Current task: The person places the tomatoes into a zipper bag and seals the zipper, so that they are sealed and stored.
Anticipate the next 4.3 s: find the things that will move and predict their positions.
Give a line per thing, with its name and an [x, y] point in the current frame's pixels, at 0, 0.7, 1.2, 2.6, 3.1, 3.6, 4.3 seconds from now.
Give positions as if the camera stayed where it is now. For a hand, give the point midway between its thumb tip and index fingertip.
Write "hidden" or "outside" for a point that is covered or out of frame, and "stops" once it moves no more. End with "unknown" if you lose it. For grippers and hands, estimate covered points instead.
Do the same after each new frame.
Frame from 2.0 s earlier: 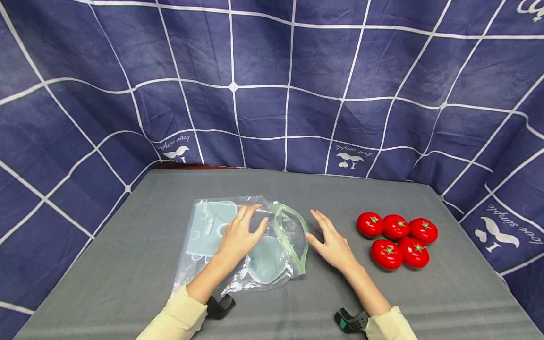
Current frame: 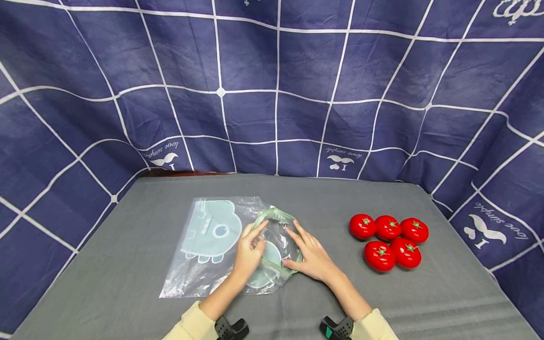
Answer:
right hand: [282, 248] [281, 249] [283, 247] [286, 244] [287, 244] [289, 239] [311, 230]

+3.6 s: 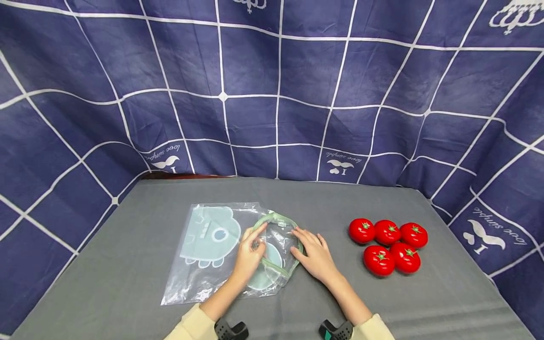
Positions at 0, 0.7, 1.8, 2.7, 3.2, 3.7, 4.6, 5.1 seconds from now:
red tomato: [405, 259] [405, 259] [405, 259] [405, 259] [406, 258] [409, 262] [402, 249] [361, 243]
right hand: [289, 242] [311, 234] [414, 254] [409, 260] [406, 260] [410, 262] [400, 251] [358, 246]

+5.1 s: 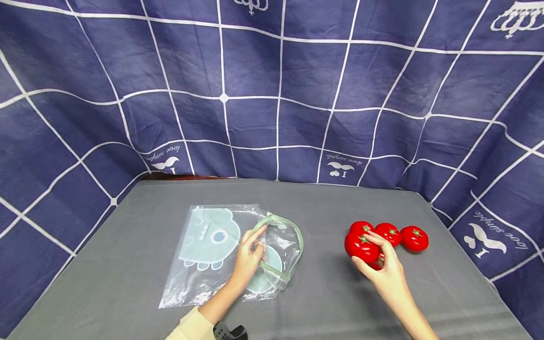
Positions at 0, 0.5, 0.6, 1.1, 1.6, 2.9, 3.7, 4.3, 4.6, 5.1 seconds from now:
red tomato: [362, 246] [325, 243] [318, 242] [292, 233] [280, 230] [266, 231] [261, 230] stops
right hand: [358, 249] [320, 246] [312, 245] [286, 235] [276, 232] [268, 237] [281, 224] [305, 227] [323, 235] [369, 259]

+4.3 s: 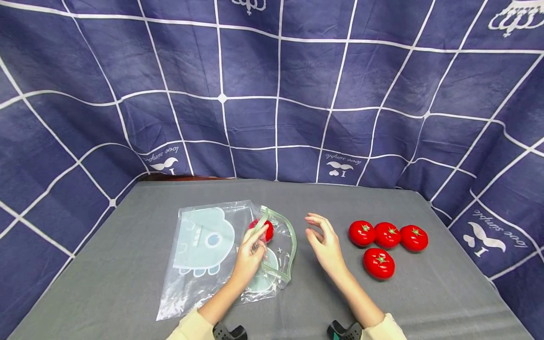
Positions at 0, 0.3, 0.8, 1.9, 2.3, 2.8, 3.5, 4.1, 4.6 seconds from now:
red tomato: [378, 263] [378, 263] [378, 263] [376, 261] [377, 262] [364, 257] [321, 236] [289, 227] [286, 227]
right hand: [304, 227] [323, 235] [369, 259] [379, 265] [377, 265] [365, 263] [319, 239] [284, 230] [281, 231]

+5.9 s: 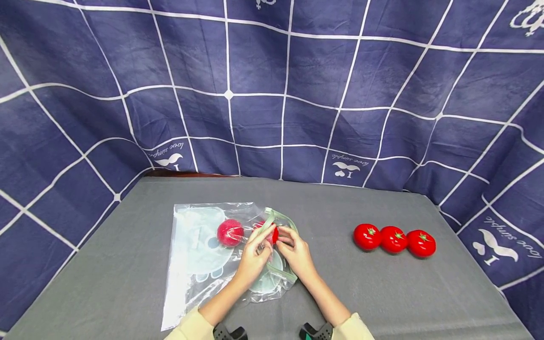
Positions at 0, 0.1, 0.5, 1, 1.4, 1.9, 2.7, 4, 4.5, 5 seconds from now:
right hand: [275, 238] [277, 236] [287, 228] [310, 222] [351, 223] [416, 226] [437, 242] [420, 241] [423, 243] [426, 236]

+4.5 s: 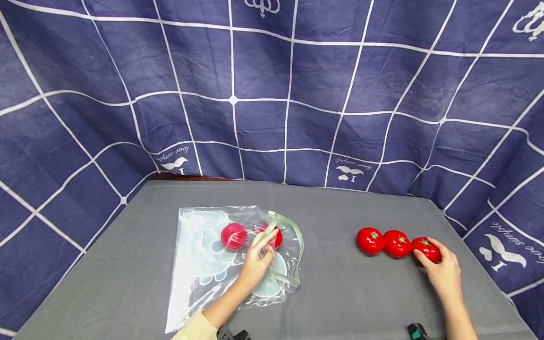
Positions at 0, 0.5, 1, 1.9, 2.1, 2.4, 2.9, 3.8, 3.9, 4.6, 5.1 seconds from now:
red tomato: [426, 250] [429, 242] [405, 236] [342, 236] [327, 238] [309, 238] [298, 239] [289, 239] [288, 238] [279, 236] [278, 236]
right hand: [428, 248] [430, 240] [405, 234] [337, 238] [322, 241] [304, 242] [294, 242] [286, 246] [284, 245] [272, 243] [271, 243]

